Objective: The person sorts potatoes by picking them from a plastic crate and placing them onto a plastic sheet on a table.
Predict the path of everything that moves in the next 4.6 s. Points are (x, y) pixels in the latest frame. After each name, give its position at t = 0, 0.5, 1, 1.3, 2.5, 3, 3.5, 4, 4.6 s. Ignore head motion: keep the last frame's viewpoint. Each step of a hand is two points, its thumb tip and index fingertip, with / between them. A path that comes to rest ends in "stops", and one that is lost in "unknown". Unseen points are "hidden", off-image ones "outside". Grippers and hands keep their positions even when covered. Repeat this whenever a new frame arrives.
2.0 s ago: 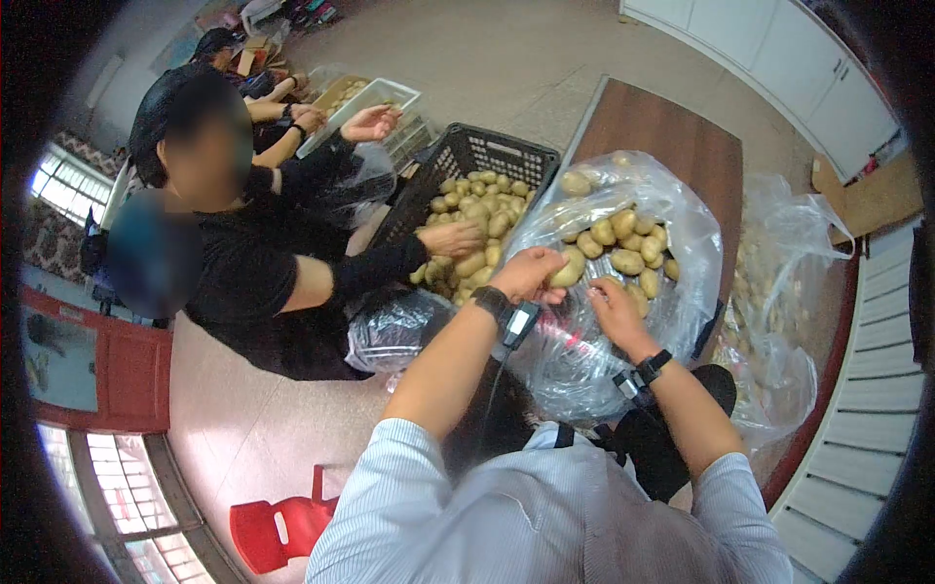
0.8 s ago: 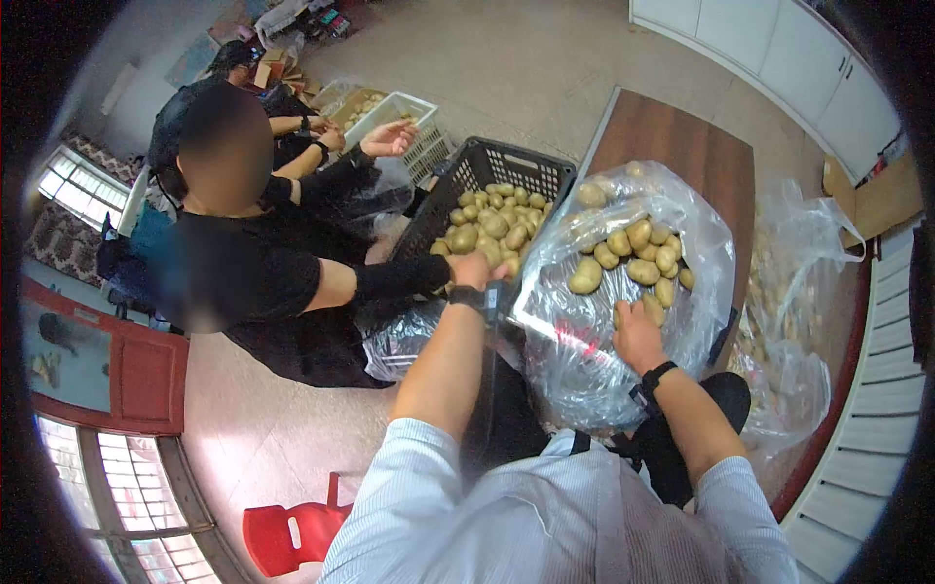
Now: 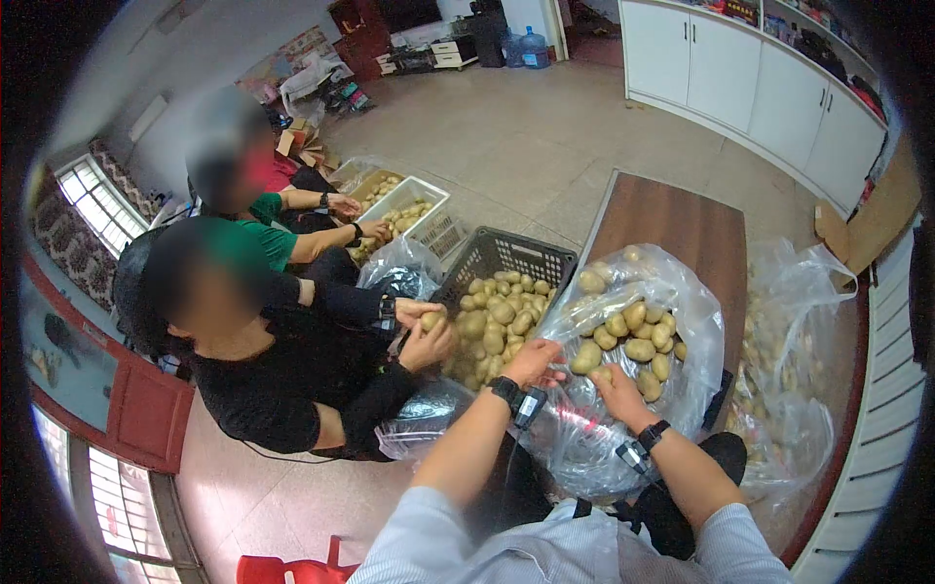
yellow potato: (600, 375) (577, 371) (544, 338) (522, 337) hidden hidden hidden hidden hidden
yellow potato: (649, 385) (649, 385) (649, 385) (649, 385) (635, 389) (596, 383) (567, 347) hidden hidden
left hand: (559, 342)/(560, 348) (584, 352)/(586, 363) (535, 323)/(546, 327) (523, 324)/(524, 331) (491, 350)/(485, 354) (572, 364)/(572, 352) (561, 337)/(563, 341) (514, 337)/(507, 333) (569, 354)/(569, 353)
right hand: (597, 378)/(606, 372) (589, 371)/(590, 366) (637, 393)/(641, 375) (643, 392)/(642, 378) (626, 390)/(627, 384) (602, 376)/(593, 386) (599, 401)/(610, 396) (609, 440)/(630, 431) (628, 414)/(635, 420)

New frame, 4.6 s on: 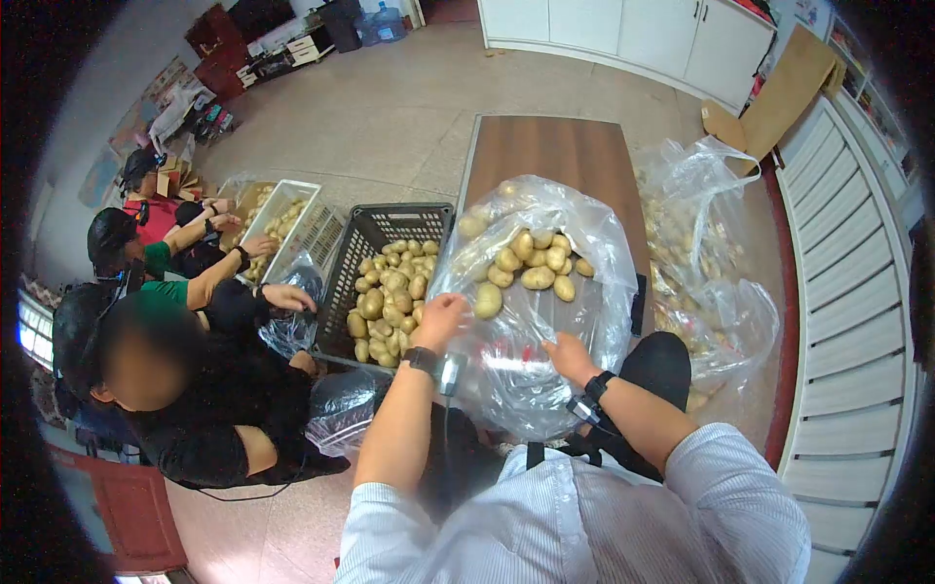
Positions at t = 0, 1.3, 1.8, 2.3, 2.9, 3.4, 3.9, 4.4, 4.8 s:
yellow potato: hidden hidden hidden (502, 286) (506, 296) (475, 308) (416, 298) hidden hidden
left hand: (462, 299)/(463, 299) (465, 296)/(464, 296) (450, 291)/(451, 280) (451, 284)/(455, 287) (455, 286)/(460, 293) (475, 288)/(482, 295) (411, 280)/(419, 284) (386, 295)/(395, 298) (379, 304)/(384, 313)
right hand: (546, 342)/(557, 346) (545, 264)/(544, 242) (550, 234)/(557, 209) (512, 297)/(500, 277) (506, 306)/(500, 286) (468, 316)/(478, 287) (522, 289)/(512, 268) (526, 282)/(524, 272) (526, 300)/(527, 280)

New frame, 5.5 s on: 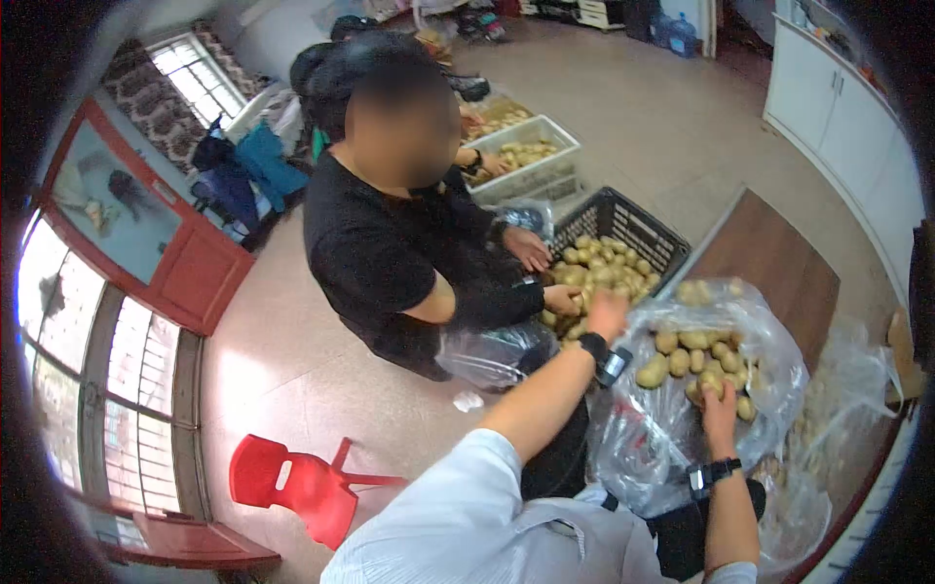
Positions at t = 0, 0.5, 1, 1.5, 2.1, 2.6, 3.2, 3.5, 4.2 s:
yellow potato: (711, 385) (665, 354) (634, 319) hidden hidden hidden hidden hidden hidden
yellow potato: hidden hidden hidden (701, 389) (692, 397) (689, 400) (689, 383) (676, 367) (668, 345)
left hand: (623, 299)/(621, 305) (670, 326)/(668, 341) (635, 298)/(639, 306) (603, 289)/(608, 293) (593, 311)/(589, 307) (598, 308)/(597, 303) (660, 329)/(656, 331) (675, 343)/(668, 348) (674, 333)/(673, 336)
right hand: (707, 387)/(719, 378) (679, 347)/(669, 352) (693, 383)/(702, 370) (699, 409)/(711, 386) (693, 412)/(701, 395) (688, 417)/(697, 401) (684, 390)/(697, 379) (677, 372)/(673, 369) (687, 381)/(688, 379)

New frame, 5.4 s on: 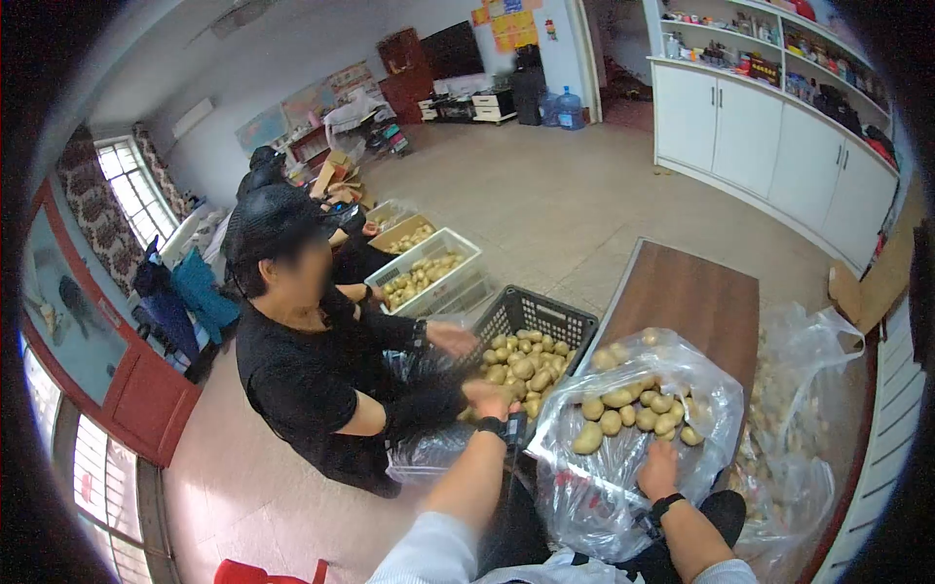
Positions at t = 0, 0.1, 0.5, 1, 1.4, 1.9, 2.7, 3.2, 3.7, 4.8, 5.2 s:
yellow potato: hidden hidden (654, 444) (640, 444) (600, 429) (579, 412) hidden hidden hidden hidden hidden
left hand: (508, 400)/(496, 398) (509, 400)/(498, 398) (510, 398)/(499, 395) (535, 384)/(537, 387) (587, 402)/(587, 411) (580, 402)/(583, 405) (524, 393)/(509, 394) (518, 398)/(502, 404) (511, 400)/(494, 402) (532, 384)/(532, 384) (559, 398)/(554, 394)
right hand: (650, 466)/(653, 452) (649, 465)/(652, 452) (646, 460)/(648, 444) (629, 447)/(642, 434) (601, 430)/(604, 422) (611, 428)/(616, 420) (655, 431)/(675, 410) (652, 424)/(675, 397) (635, 438)/(651, 415) (631, 452)/(643, 431) (637, 458)/(640, 442)

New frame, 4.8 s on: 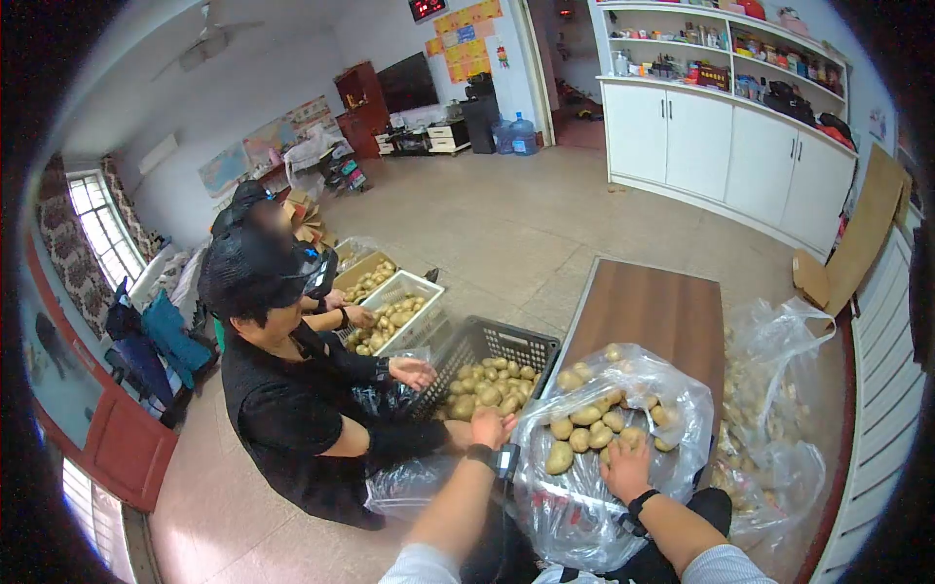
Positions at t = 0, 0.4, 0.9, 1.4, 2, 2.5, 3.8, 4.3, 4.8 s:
yellow potato: (608, 454) (609, 457) (613, 456) (610, 462) (611, 462) (569, 450) hidden hidden hidden
left hand: (499, 410)/(500, 410) (527, 421)/(522, 418) (541, 415)/(543, 413) (549, 418)/(552, 423) (549, 418)/(550, 423) (571, 457)/(573, 437) (464, 430)/(459, 431) (549, 433)/(550, 436) (544, 419)/(543, 415)
right hand: (605, 465)/(614, 443) (612, 470)/(613, 454) (616, 476)/(608, 461) (609, 476)/(610, 457) (611, 472)/(618, 453) (576, 444)/(575, 447) (666, 410)/(657, 416) (674, 371)/(685, 364) (653, 408)/(654, 414)

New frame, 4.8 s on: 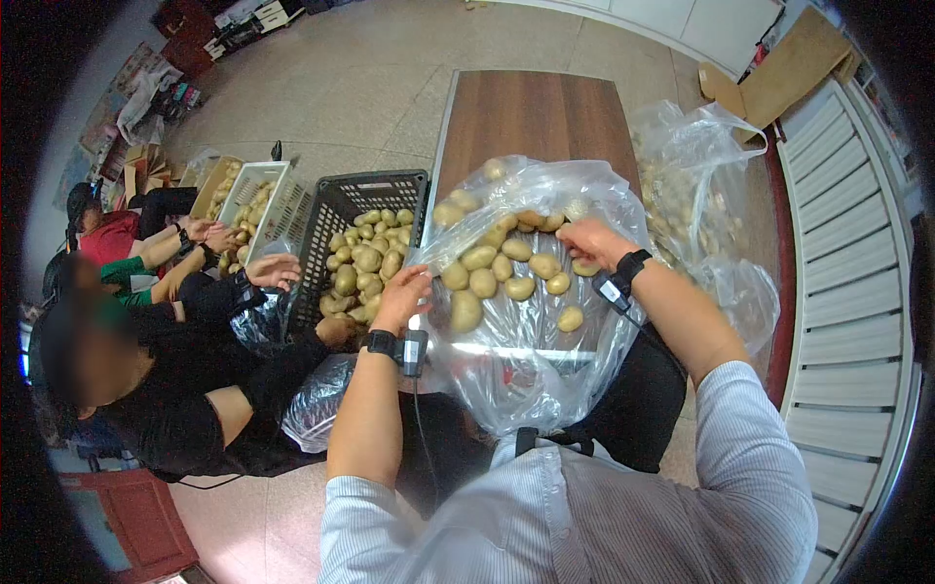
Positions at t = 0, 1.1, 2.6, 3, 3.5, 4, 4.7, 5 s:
clear plastic bag: (532, 292) (537, 283) (531, 286) (530, 289) (510, 302) stops
yellow potato: hidden hidden hidden hidden (567, 266) (572, 264) (477, 301) (469, 297)
left hand: (427, 276)/(427, 269) (430, 270)/(429, 261) (435, 271)/(433, 266) (434, 271)/(432, 268) (426, 278)/(421, 270) (429, 279)/(429, 278) (465, 281)/(470, 282) (457, 277)/(464, 275)
right hand: (561, 231)/(564, 237) (567, 230)/(569, 219) (547, 252)/(560, 225) (547, 264)/(555, 239) (571, 273)/(575, 250) (577, 284)/(584, 251) (469, 319)/(472, 281) (470, 315)/(473, 273)

